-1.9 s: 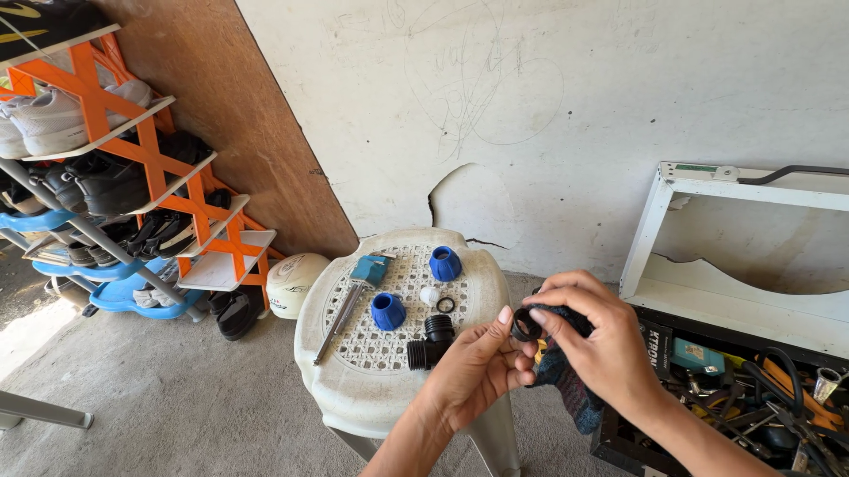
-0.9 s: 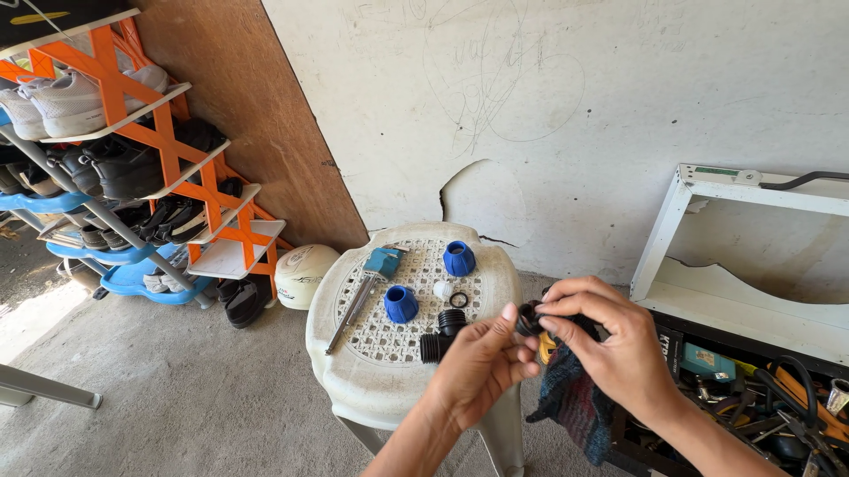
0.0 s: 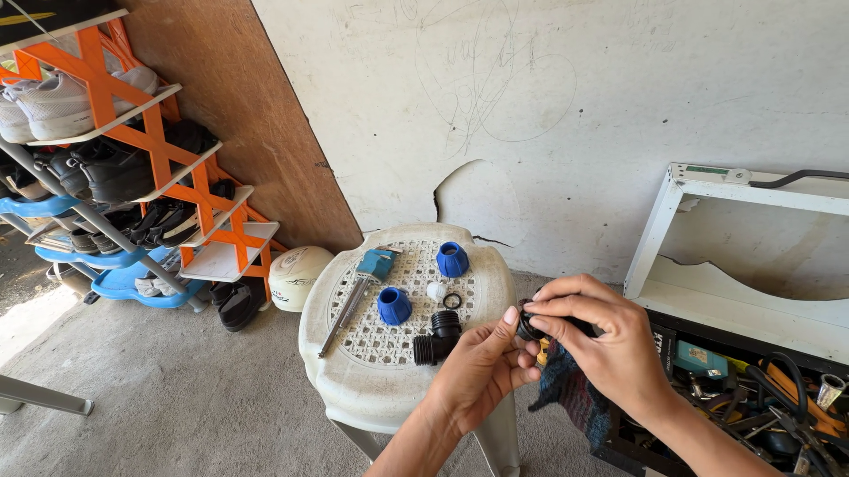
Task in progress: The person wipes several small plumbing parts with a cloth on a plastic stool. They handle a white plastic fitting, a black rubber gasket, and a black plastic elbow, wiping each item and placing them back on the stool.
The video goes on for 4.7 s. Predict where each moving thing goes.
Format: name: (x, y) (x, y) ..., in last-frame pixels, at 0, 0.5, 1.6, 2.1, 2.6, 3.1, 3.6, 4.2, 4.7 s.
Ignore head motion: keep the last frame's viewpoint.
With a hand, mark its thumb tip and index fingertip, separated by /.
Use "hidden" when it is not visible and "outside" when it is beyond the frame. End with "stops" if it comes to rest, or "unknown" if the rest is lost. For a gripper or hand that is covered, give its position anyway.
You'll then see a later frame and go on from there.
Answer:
dark multicolored knit cloth: (573, 391) (576, 392) (561, 394) (562, 381) (557, 374) (555, 376) (554, 350) (568, 360) (561, 345)
thick black rubber gasket: (527, 323) (528, 324) (507, 300) (510, 301) (522, 307) (516, 309) (521, 313) (530, 314) (537, 315)
left hand: (509, 309)/(531, 336) (511, 309)/(532, 336) (499, 296)/(502, 298) (492, 299)/(502, 308) (506, 305)/(511, 312) (499, 305)/(504, 314) (512, 305)/(512, 308) (556, 340)/(561, 328) (518, 305)/(540, 308)
right hand: (537, 327)/(529, 314) (537, 328)/(530, 315) (537, 323)/(529, 316) (554, 301)/(549, 292) (535, 313)/(532, 300) (551, 305)/(544, 299) (574, 282)/(563, 289) (580, 321)/(566, 307) (585, 293)/(568, 295)

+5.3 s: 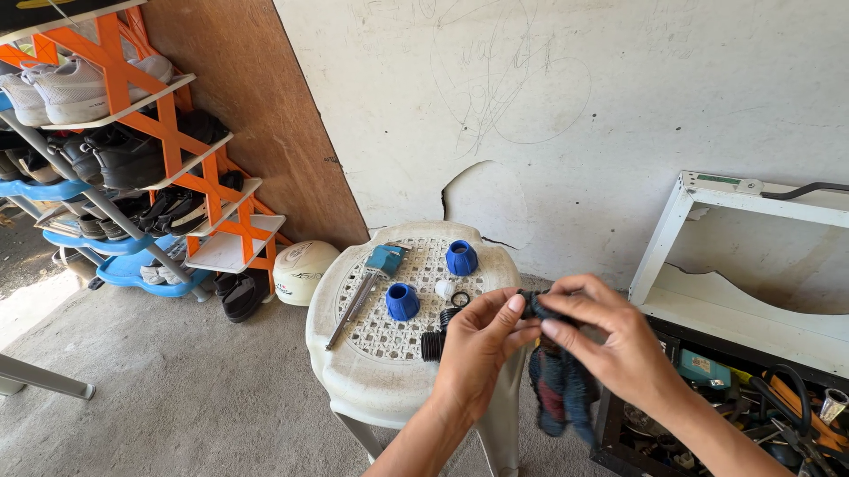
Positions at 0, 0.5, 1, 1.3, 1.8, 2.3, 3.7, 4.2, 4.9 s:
dark multicolored knit cloth: (561, 382) (552, 402) (557, 371) (556, 389) (566, 400) (552, 390) (540, 385) (545, 386) (546, 377)
thick black rubber gasket: (529, 305) (539, 313) (528, 313) (539, 299) (531, 302) (529, 304) (495, 291) (500, 294) (511, 271)
white plastic fitting: (444, 288) (444, 288) (444, 288) (444, 288) (444, 288) (444, 288) hidden (443, 278) (489, 268)
left hand: (515, 299)/(524, 292) (551, 333)/(538, 290) (520, 295)/(527, 303) (544, 316)/(527, 288) (527, 307)/(526, 296) (519, 304)/(522, 301) (424, 305)/(448, 276) (451, 284)/(449, 268) (488, 283)/(486, 276)
right hand: (549, 334)/(538, 312) (568, 319)/(542, 318) (535, 344)/(527, 310) (552, 311)/(537, 314) (552, 311)/(536, 322) (537, 323)/(527, 311) (503, 287)/(497, 299) (510, 292)/(506, 293) (525, 274)/(518, 263)

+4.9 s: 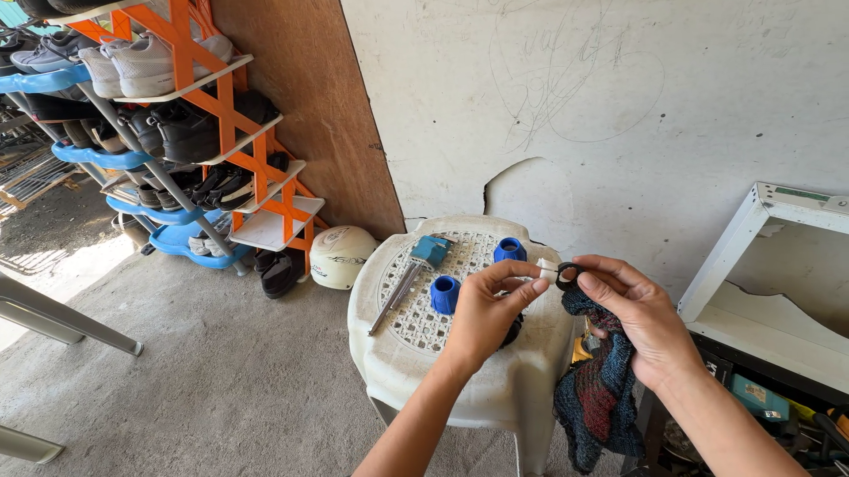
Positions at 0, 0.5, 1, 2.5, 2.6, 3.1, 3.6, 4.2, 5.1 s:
dark multicolored knit cloth: (598, 391) (594, 397) (600, 385) (596, 401) (583, 390) stops
thick black rubber gasket: (568, 276) (586, 285) (577, 283) (534, 304) (525, 305) (530, 297) (531, 294) (532, 296) (517, 314)
white plastic fitting: (548, 270) (568, 280) (557, 278) (454, 273) (456, 273) hidden hidden hidden (490, 289)
black plastic elbow: (513, 329) (513, 329) (513, 329) (513, 329) (513, 329) (513, 329) (513, 329) (513, 329) (483, 331)
left hand: (545, 286)/(542, 278) (565, 298)/(564, 282) (556, 296)/(551, 282) (466, 271)/(464, 265) (466, 272)/(465, 267) (478, 288)/(485, 289) (483, 291)/(485, 288) (509, 299)/(488, 281) (499, 300)/(501, 313)
right hand: (584, 280)/(576, 268) (586, 286)/(577, 287) (588, 286)/(583, 286) (534, 317)/(530, 295) (529, 319)/(519, 299) (526, 315)/(522, 292) (526, 315)/(526, 275) (536, 307)/(537, 285) (517, 335)/(515, 304)

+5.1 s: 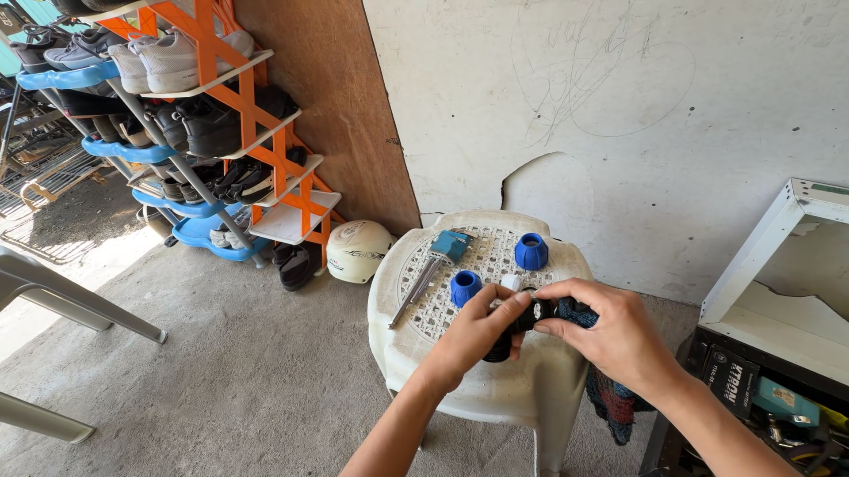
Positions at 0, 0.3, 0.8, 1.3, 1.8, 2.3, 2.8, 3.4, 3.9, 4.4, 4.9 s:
dark multicolored knit cloth: (612, 395) (613, 403) (606, 375) (598, 391) (606, 389) (610, 390) (601, 397) (594, 396) (596, 380) (595, 306) (613, 388)
white plastic fitting: (511, 282) (511, 282) (511, 282) (511, 282) (511, 282) (511, 282) (511, 282) (518, 284) (538, 266) (544, 276) (549, 288)
black plastic elbow: (511, 326) (509, 324) (458, 299) (443, 303) (432, 303) (433, 304) (431, 312) (429, 322) stops
blue compression nut: (466, 289) (466, 289) (466, 289) (466, 289) (466, 289) (466, 289) (466, 289) (466, 289) (499, 283) (534, 277) (551, 289)
left hand: (523, 295)/(525, 308) (511, 290)/(522, 301) (469, 269)/(473, 262) (448, 267)/(450, 268) (435, 256)/(448, 276) (449, 258)/(451, 267) (488, 310)/(486, 265) (494, 328)/(472, 263) (503, 295)/(496, 269) (514, 257)/(544, 272) (524, 266)/(550, 279)
right hand: (541, 331)/(540, 299) (538, 331)/(523, 293) (568, 267)/(561, 252) (521, 303)/(516, 273) (541, 306)/(537, 284) (536, 315)/(541, 290) (523, 300)/(522, 268) (520, 302)/(522, 275) (542, 280)/(540, 260) (547, 294)/(568, 259) (550, 312)/(555, 274)

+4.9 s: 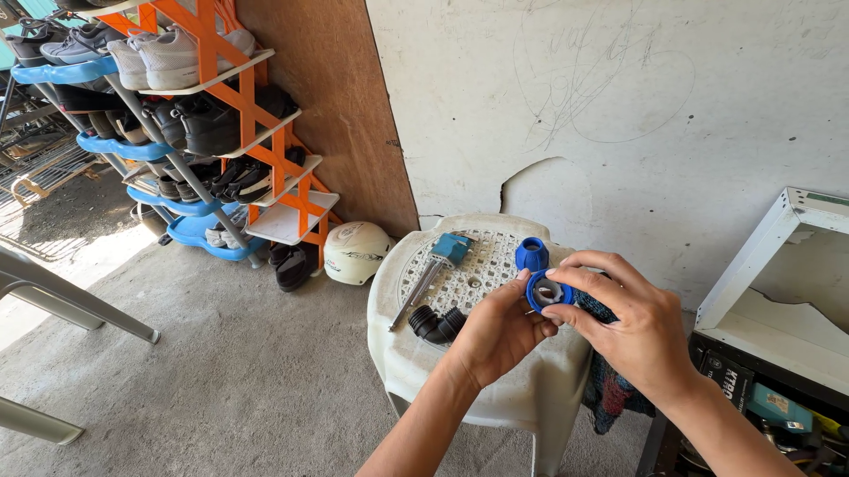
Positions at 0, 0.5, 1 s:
right hand: (547, 316)/(553, 278) (554, 326)/(556, 301) (550, 323)/(558, 295)

